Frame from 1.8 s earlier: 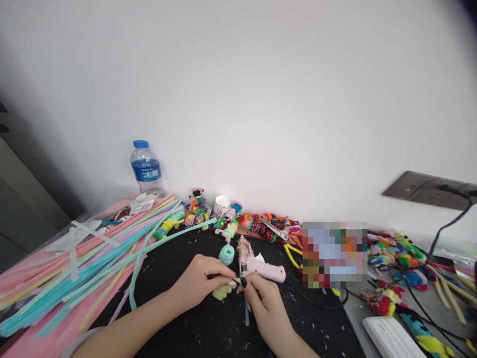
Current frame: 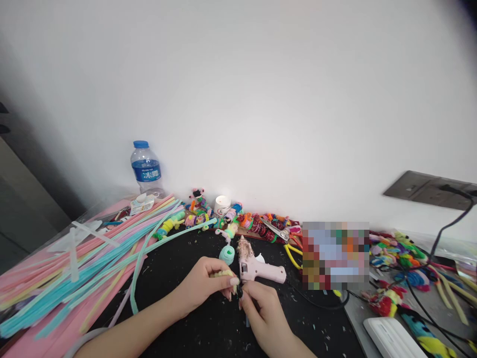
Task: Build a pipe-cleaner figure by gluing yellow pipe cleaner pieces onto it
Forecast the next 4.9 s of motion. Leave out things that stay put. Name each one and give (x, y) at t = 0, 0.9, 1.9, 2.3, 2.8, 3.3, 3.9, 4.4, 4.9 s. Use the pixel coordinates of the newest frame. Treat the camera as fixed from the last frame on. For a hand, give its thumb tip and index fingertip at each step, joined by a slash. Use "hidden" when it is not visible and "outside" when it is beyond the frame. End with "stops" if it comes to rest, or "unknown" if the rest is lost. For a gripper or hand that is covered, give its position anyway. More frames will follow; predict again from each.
coiled yellow pipe cleaner: (227, 276) (239, 268) (239, 276) (239, 273) (228, 289) (226, 295) (226, 296) (226, 299) (230, 288)
left hand: (240, 281)/(234, 289) (236, 277)/(235, 254) (236, 291)/(230, 297) (235, 284)/(230, 291) (239, 295)/(235, 300) (234, 304)/(229, 315) (241, 313)/(231, 315) (233, 305)/(222, 314) (240, 299)/(240, 296)
right hand: (242, 291)/(244, 313) (259, 272)/(258, 292) (247, 283)/(249, 302) (249, 281)/(249, 299) (245, 287)/(245, 305) (244, 295)/(239, 304) (243, 298)/(243, 315) (243, 297)/(240, 306) (249, 284)/(247, 298)

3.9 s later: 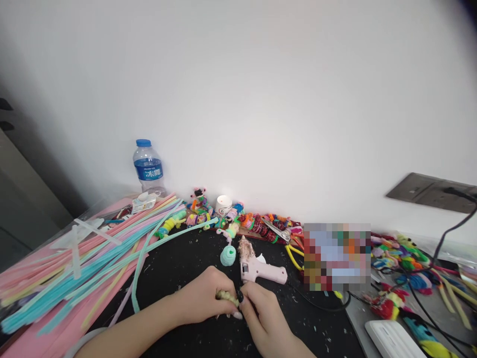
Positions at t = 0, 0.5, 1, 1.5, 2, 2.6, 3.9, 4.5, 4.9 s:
coiled yellow pipe cleaner: (227, 296) (227, 299) (231, 288) (229, 288) (229, 282) (232, 283) (236, 276) (235, 289) (239, 293)
left hand: (242, 314)/(232, 315) (234, 305)/(223, 314) (241, 300)/(241, 296) (239, 296)/(235, 300) (240, 288)/(236, 295) (236, 286)/(244, 281) (237, 274)/(242, 270) (236, 274)/(241, 278) (234, 276)/(245, 277)
right hand: (244, 298)/(244, 315) (244, 297)/(242, 306) (250, 284)/(248, 298) (247, 288)/(247, 301) (249, 285)/(246, 299) (251, 285)/(247, 294) (245, 292)/(239, 290) (250, 285)/(241, 287) (249, 284)/(241, 288)

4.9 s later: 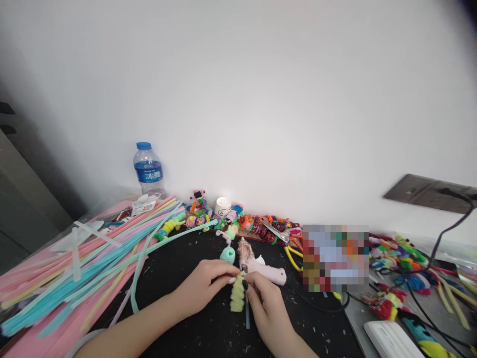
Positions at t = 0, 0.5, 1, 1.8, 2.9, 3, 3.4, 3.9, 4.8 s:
coiled yellow pipe cleaner: (238, 294) (237, 300) (236, 302) (236, 299) (245, 284) (242, 286) (240, 279) (247, 278) (243, 287)
left hand: (234, 278)/(244, 278) (233, 282)/(242, 283) (232, 283)/(242, 285) (231, 281)/(244, 285) (237, 277)/(235, 272) (239, 284)/(238, 278) (237, 276)/(238, 272) (232, 262)/(230, 267) (238, 286)/(238, 299)
right hand: (248, 285)/(240, 289) (246, 288)/(238, 293) (246, 287)/(241, 298) (246, 287)/(240, 295) (255, 276)/(252, 283) (247, 283)/(247, 288) (252, 280)/(251, 294) (255, 278)/(255, 293) (248, 284)/(245, 297)

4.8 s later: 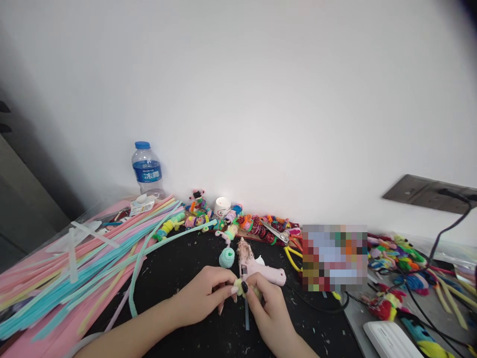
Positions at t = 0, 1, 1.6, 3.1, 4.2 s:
coiled yellow pipe cleaner: (243, 287) (248, 265) (239, 252) (222, 230) (239, 253)
red and yellow scissors: (287, 244) (288, 243) (293, 236) (289, 252) hidden
left hand: (238, 287)/(237, 300) (229, 261)/(227, 276) (222, 250)/(222, 263) (203, 236)/(205, 246) (219, 257)/(213, 270)
right hand: (248, 285)/(245, 298) (296, 252)/(292, 237) (311, 248)/(305, 237) (280, 257)/(284, 253) unknown

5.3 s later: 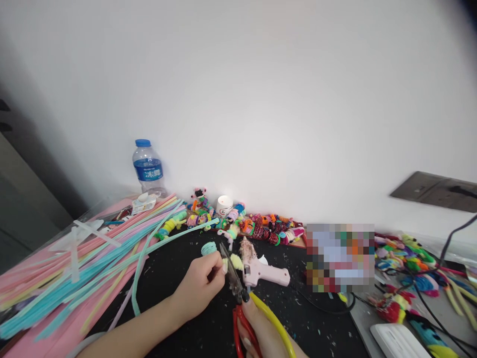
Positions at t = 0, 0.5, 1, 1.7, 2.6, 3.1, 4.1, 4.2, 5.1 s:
mint green pipe-cleaner figure: (209, 249) (209, 249) (210, 251) (214, 243) (232, 264) stops
red and yellow scissors: (244, 296) (274, 277) (283, 256) (291, 239) (284, 238) stops
short yellow pipe cleaner piece: (224, 266) (223, 270) (211, 300) stops
left hand: (223, 267)/(214, 279) (223, 265)/(211, 284) (214, 246)/(218, 241) (212, 233)/(216, 233) (232, 259)/(229, 258) (234, 262)/(228, 259) (232, 259)/(225, 255) (233, 260)/(226, 256) (235, 263)/(225, 258)
right hand: (239, 310)/(233, 299) (270, 273)/(256, 292) unknown

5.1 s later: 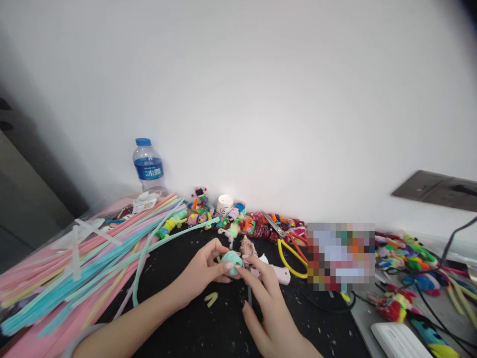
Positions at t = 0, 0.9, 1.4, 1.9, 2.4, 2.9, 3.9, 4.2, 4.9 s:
mint green pipe-cleaner figure: (232, 263) (232, 264) (232, 262) (233, 263) (240, 270) (243, 277) (243, 280) (242, 281) (240, 285)
left hand: (235, 262)/(226, 257) (236, 263)/(228, 259) (234, 257)/(229, 256) (233, 257)/(235, 254) (240, 276)/(243, 261) (241, 286)/(246, 267) (239, 290)/(245, 270) (240, 286)/(245, 272) (239, 290)/(243, 279)
right hand: (253, 303)/(238, 270) (253, 305)/(238, 270) (255, 304)/(242, 272) (255, 302)/(240, 272) (254, 293)/(249, 260) (252, 293)/(248, 261) (252, 291)/(246, 267) (251, 291)/(244, 268) (250, 292)/(241, 272)

